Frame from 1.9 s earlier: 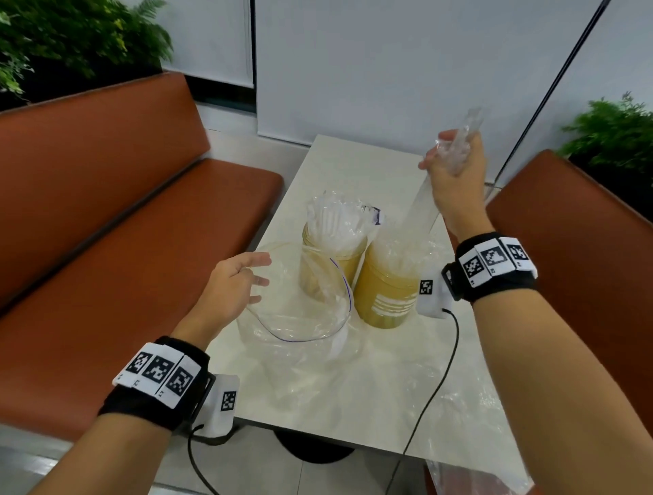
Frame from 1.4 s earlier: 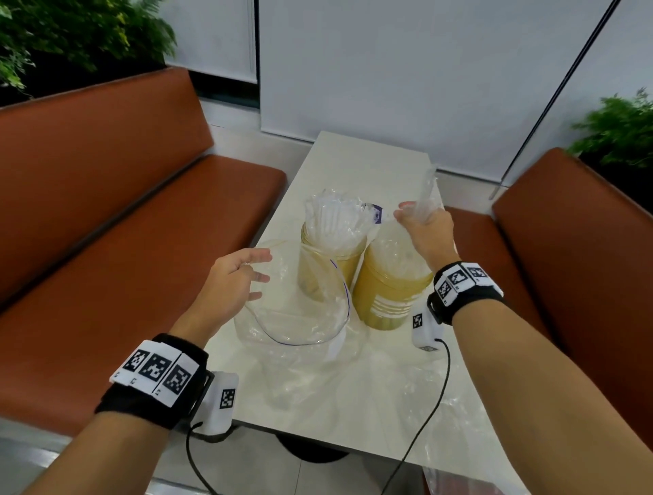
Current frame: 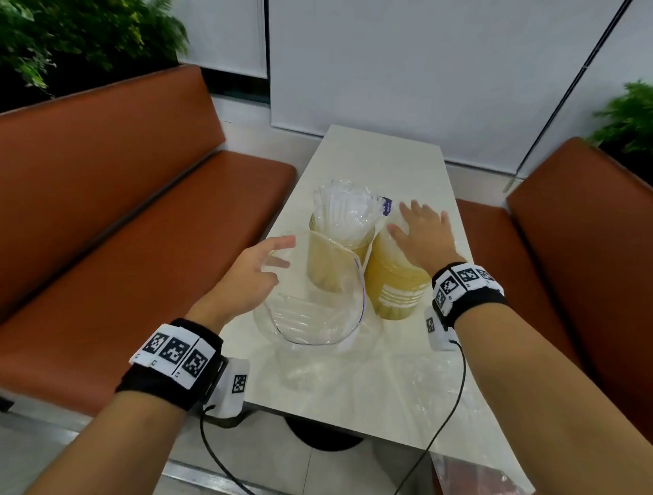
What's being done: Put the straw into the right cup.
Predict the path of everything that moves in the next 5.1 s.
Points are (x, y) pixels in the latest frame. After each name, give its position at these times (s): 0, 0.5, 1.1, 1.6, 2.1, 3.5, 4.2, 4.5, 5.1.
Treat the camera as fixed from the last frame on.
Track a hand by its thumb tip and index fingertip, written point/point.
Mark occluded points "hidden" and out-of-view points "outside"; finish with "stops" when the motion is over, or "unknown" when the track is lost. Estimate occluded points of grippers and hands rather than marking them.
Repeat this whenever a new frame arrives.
clear zip plastic bag: (314, 316) (308, 310) (297, 312) (314, 314) (312, 312) (322, 310) (329, 299) (331, 295) (285, 313)
bunch of clear wrapped straws: hidden hidden hidden (444, 119) (424, 214) hidden hidden hidden hidden
left hand: (265, 279)/(295, 242) (258, 285)/(292, 245) (246, 291)/(281, 250) (252, 287)/(287, 246) (258, 278)/(297, 237) (282, 293)/(337, 255) (264, 252)/(260, 224) (276, 263)/(284, 275) (224, 276)/(231, 286)
right hand: (391, 227)/(402, 205) (295, 325)/(306, 300) (283, 309)/(288, 309) (437, 83)/(439, 85) (405, 199)/(416, 199) (310, 327)/(300, 309) unknown

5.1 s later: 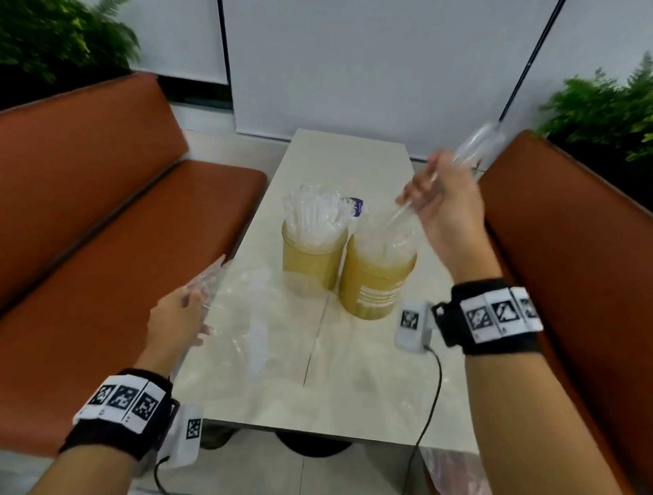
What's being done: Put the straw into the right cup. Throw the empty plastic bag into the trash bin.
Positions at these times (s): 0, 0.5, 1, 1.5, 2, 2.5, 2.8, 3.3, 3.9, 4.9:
clear zip plastic bag: (263, 325) (289, 327) (288, 324) (285, 326) (281, 324) (281, 329) (279, 338) (322, 327) (468, 380) (405, 364)
clear zip plastic bag: (454, 464) (454, 464) (454, 464) (454, 464) (454, 464) (454, 464) (454, 464) (454, 464) (531, 408) (437, 372)
small bunch of clear wrapped straws: (437, 184) (393, 214) hidden hidden hidden hidden hidden hidden hidden hidden
left hand: (196, 294)/(204, 303) (236, 298)/(242, 301) (231, 299)/(241, 299) (228, 298)/(237, 301) (226, 300)/(236, 305) (226, 302)/(238, 308) (233, 281)/(247, 294) (251, 277)/(263, 299) (407, 366)/(407, 380) (356, 365)/(361, 303)
right hand: (436, 160)/(427, 168) (380, 204)/(378, 202) (370, 215)/(373, 207) (379, 202)/(388, 191) (287, 220)/(299, 197) (293, 193)/(311, 179) (324, 174)/(330, 174) (390, 279)/(396, 308) (556, 309)/(557, 326) (475, 349)/(486, 314)

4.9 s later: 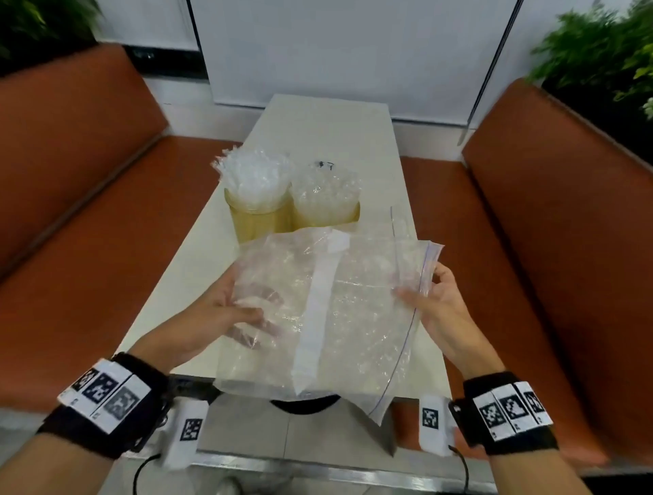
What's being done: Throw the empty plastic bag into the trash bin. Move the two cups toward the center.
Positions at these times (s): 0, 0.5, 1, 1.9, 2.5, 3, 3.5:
clear zip plastic bag: (321, 311) (253, 318) (214, 299) hidden hidden (159, 343) hidden
clear zip plastic bag: (347, 316) (279, 316) (219, 311) hidden hidden (162, 343) hidden
left hand: (269, 313)/(273, 253) (181, 261)/(200, 285) (176, 271)/(196, 264) unknown
right hand: (395, 295)/(416, 262) (329, 288)/(334, 304) (228, 320)/(234, 225) unknown

